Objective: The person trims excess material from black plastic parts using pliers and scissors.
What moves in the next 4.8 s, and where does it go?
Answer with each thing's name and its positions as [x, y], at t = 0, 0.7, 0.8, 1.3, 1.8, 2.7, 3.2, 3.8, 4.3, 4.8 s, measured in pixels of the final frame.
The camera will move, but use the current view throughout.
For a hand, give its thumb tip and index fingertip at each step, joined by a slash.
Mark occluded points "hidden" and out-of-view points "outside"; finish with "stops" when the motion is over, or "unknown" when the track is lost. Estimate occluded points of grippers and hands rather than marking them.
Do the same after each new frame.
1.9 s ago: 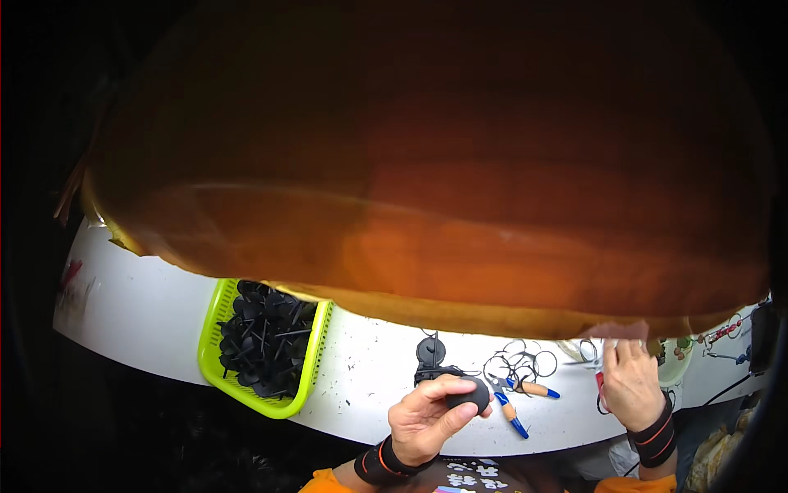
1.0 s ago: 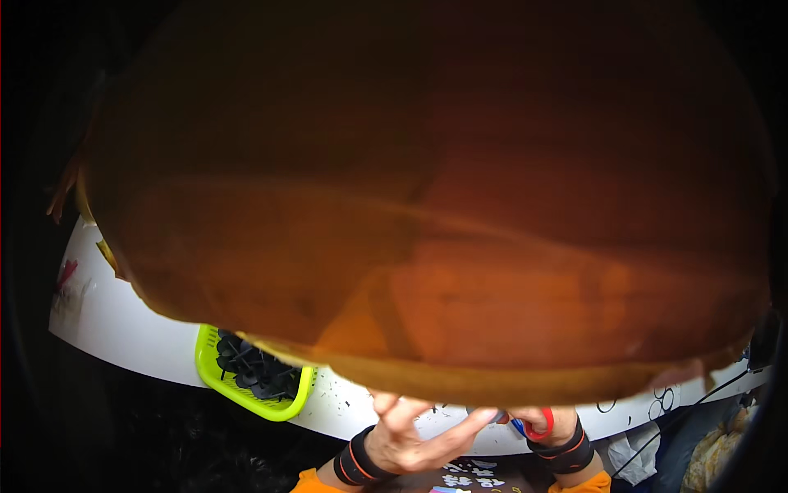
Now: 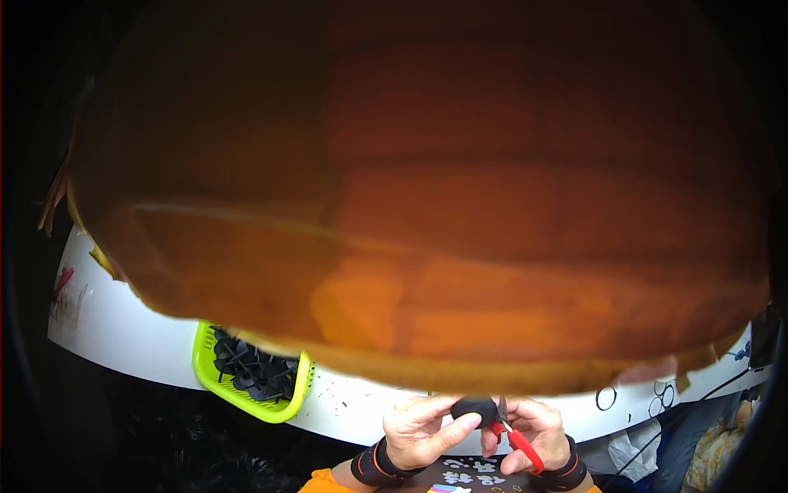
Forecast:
red-handled scissors: [510, 434] [517, 435] [518, 435] [513, 432] [558, 401] [571, 353] [585, 335] stops
pliers with blue and tan handles: [519, 390] [519, 390] [519, 390] [519, 390] [519, 390] [519, 390] [519, 390] [531, 379] [522, 386] [566, 387]
black plastic disc with stem: [474, 412] [478, 416] [479, 416] [477, 416] [485, 424] [457, 403] [249, 313] hidden hidden hidden
cluster of black plastic parts joined by excess material: [429, 370] [429, 370] [429, 370] [429, 370] [429, 370] [429, 370] [429, 370] [449, 366] [468, 351] [462, 379]
left hand: [470, 420]/[475, 389] [468, 424]/[474, 388] [469, 425]/[477, 388] [468, 425]/[475, 391] [478, 434]/[483, 387] [459, 428]/[463, 385] [282, 343]/[244, 309] [443, 352]/[444, 341] [452, 357]/[456, 346] [448, 383]/[451, 369]
right hand: [504, 472]/[487, 412] [506, 475]/[496, 426] [513, 476]/[495, 424] [509, 475]/[502, 420] [519, 429]/[527, 384] [581, 341]/[596, 321] [593, 343]/[605, 309] [547, 390]/[540, 362] [524, 402]/[509, 376] [546, 402]/[543, 372]

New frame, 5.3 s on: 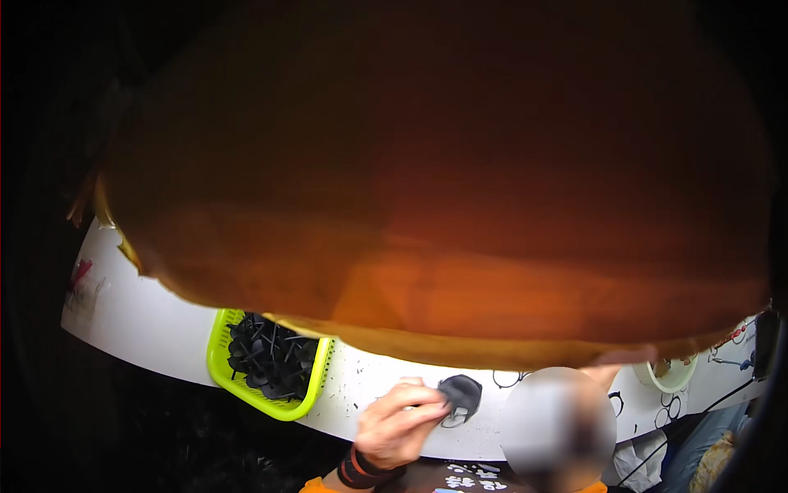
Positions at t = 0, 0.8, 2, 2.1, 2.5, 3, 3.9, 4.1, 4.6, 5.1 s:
red-handled scissors: [588, 346] [588, 346] hidden hidden [606, 325] [476, 422] [490, 420] [498, 415] [521, 399] [492, 393]
pliers with blue and tan handles: [561, 391] [548, 381] [526, 385] stops
cluster of black plastic parts joined by excess material: [459, 397] [459, 403] [437, 387] [435, 388] [444, 399] [450, 397] [455, 418] [454, 419] [447, 400] [461, 390]
left hand: [446, 407]/[439, 393] [450, 409]/[452, 398] [434, 416]/[429, 375] [433, 415]/[433, 379] [437, 412]/[443, 390] [436, 401]/[443, 389] [458, 414]/[473, 399] [457, 429]/[473, 391] [458, 406]/[452, 388] [464, 416]/[468, 403]
right hand: [561, 373]/[564, 361] [514, 390]/[523, 365] [593, 350]/[599, 326] [595, 348]/[598, 327] [614, 337]/[615, 317] [508, 445]/[503, 414] [515, 452]/[520, 412] [513, 452]/[516, 410] [508, 436]/[517, 396] [485, 414]/[503, 371]

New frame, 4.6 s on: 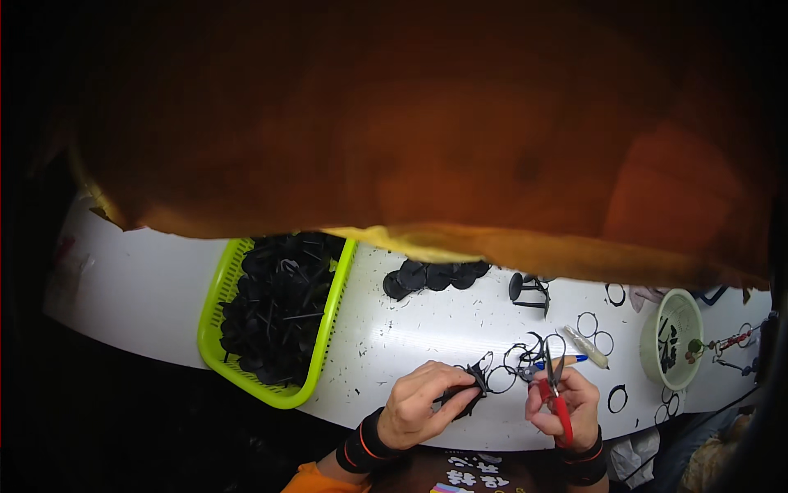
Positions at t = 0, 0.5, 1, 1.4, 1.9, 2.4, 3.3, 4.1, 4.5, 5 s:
red-handled scissors: [553, 391] [528, 382] [540, 371] [528, 386] [529, 380] [539, 379] [549, 420] [562, 386] [546, 389] [518, 450]
cluster of black plastic parts joined by excess material: [465, 389] [481, 377] [493, 408] [491, 398] [486, 415] [489, 417] [486, 433] [498, 408] [516, 406] [510, 364]
left hand: [471, 393]/[467, 375] [480, 405]/[486, 392] [489, 416]/[494, 400] [489, 409]/[490, 392] [482, 409]/[494, 394] [480, 418]/[497, 391] [473, 436]/[507, 400] [481, 422]/[499, 360] [477, 399]/[480, 354] [467, 407]/[467, 374]
right hand: [522, 425]/[531, 383] [501, 403]/[522, 357] [519, 386]/[526, 362] [501, 402]/[519, 360] [511, 395]/[523, 356] [518, 406]/[531, 363] [550, 453]/[543, 410] [542, 439]/[533, 375] [521, 395]/[542, 356] [507, 483]/[491, 438]

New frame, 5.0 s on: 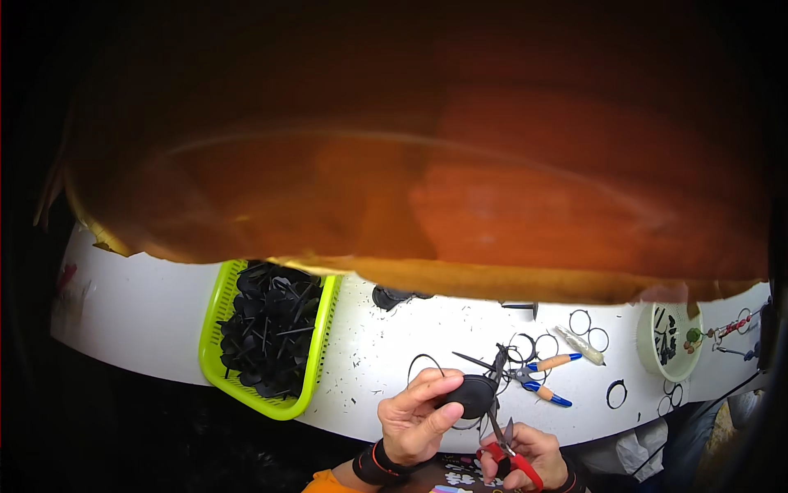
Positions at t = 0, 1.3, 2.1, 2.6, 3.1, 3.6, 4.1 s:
red-handled scissors: [508, 454] [501, 456] [500, 428] [518, 433] [509, 452] [516, 463] [512, 443]
black plastic disc with stem: [470, 396] [457, 389] [464, 402] [463, 400] [466, 407] [462, 408] [478, 419]
cluster of black plastic parts joined by excess material: [496, 369] [485, 362] [500, 389] [516, 384] [514, 385] [493, 378] [500, 388]
left hand: [456, 413]/[453, 380] [444, 407]/[426, 380] [454, 421]/[446, 396] [452, 413]/[445, 385] [456, 421]/[450, 395] [454, 421]/[444, 398] [464, 430]/[460, 408]
right hand: [502, 486]/[484, 442] [505, 486]/[474, 448] [509, 470]/[472, 410] [551, 444]/[487, 440] [509, 491]/[484, 439] outside/[494, 450] [502, 480]/[495, 430]

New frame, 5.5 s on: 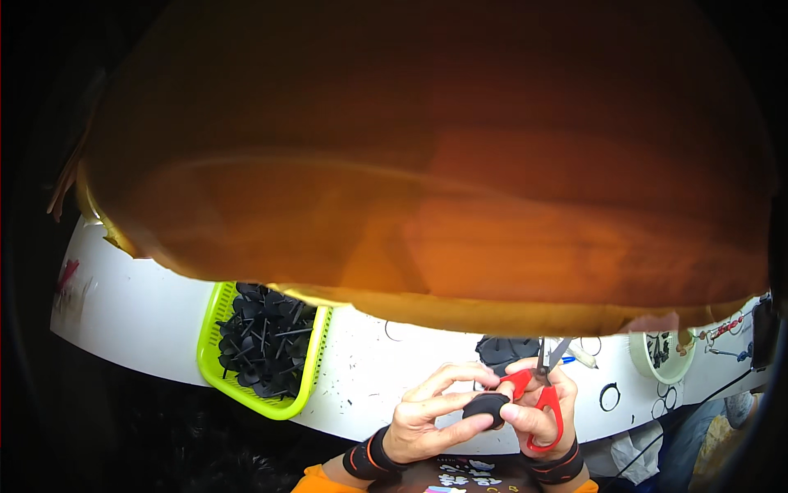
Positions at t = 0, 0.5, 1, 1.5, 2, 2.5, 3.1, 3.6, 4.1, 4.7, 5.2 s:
red-handled scissors: [542, 382] [510, 435] [510, 438] [510, 437] [508, 438] [509, 438] [573, 393] [515, 457] [520, 447] [552, 410] [546, 407]
black plastic disc with stem: [486, 410] [475, 407] [479, 413] [477, 415] [474, 417] [469, 415] [464, 423] [472, 419] [486, 429] [487, 432] [480, 442]
left hand: [487, 435]/[495, 394] [474, 416]/[479, 392] [482, 419]/[480, 388] [481, 424]/[477, 395] [476, 426]/[475, 399] [476, 421]/[473, 397] [471, 434]/[478, 423] [478, 429]/[489, 394] [486, 441]/[498, 409] [485, 446]/[497, 412] [480, 452]/[497, 409]
right hand: [506, 411]/[512, 370] [498, 485]/[484, 410] [503, 484]/[491, 412] [506, 481]/[494, 419] [495, 481]/[491, 423] [489, 481]/[489, 425] [576, 417]/[562, 388] outside/[495, 438] [509, 483]/[507, 430] [511, 435]/[525, 396] [511, 433]/[512, 397]

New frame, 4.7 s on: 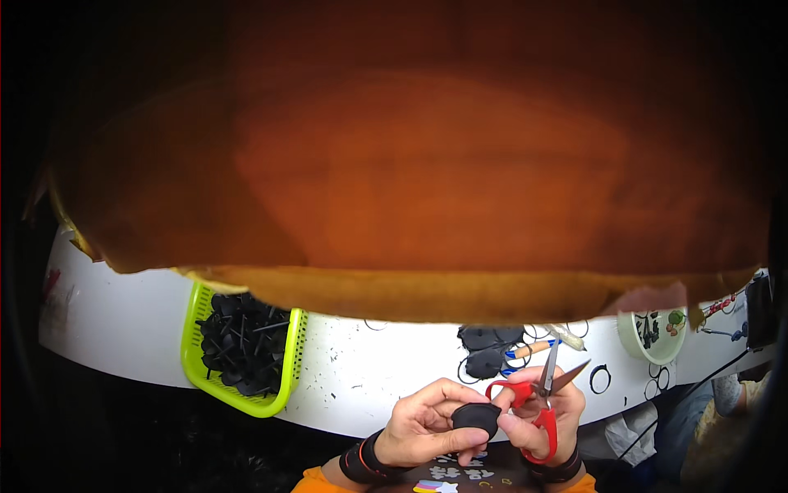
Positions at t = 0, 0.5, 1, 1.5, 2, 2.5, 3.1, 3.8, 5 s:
red-handled scissors: [542, 394] [533, 393] [624, 402] [673, 426] [544, 407] [537, 400] [551, 342] hidden [584, 306]
pliers with blue and tan handles: [523, 359] [523, 359] [523, 359] [523, 359] [523, 359] [523, 359] [523, 359] [523, 359] [503, 396]
black plastic disc with stem: [475, 420] [469, 431] [588, 400] hidden hidden hidden hidden hidden hidden
cluster of black plastic parts joined by excess material: [490, 341] [490, 341] [490, 341] [490, 341] [480, 366] [473, 378] [458, 396] [450, 384] [456, 379]
left hand: [475, 435]/[485, 398] [470, 442]/[485, 396] [401, 379]/[395, 346] [456, 363]/[456, 334] [473, 378]/[472, 351] [451, 376]/[455, 360] [428, 400]/[447, 393] [418, 378]/[431, 372] [448, 414]/[440, 392]
right hand: [501, 422]/[513, 381] [501, 420]/[499, 382] [601, 405]/[613, 381] [670, 422]/[684, 410] [518, 398]/[519, 383] [507, 420]/[517, 385] [530, 343]/[547, 317] [579, 308]/[587, 293] [514, 399]/[512, 352]

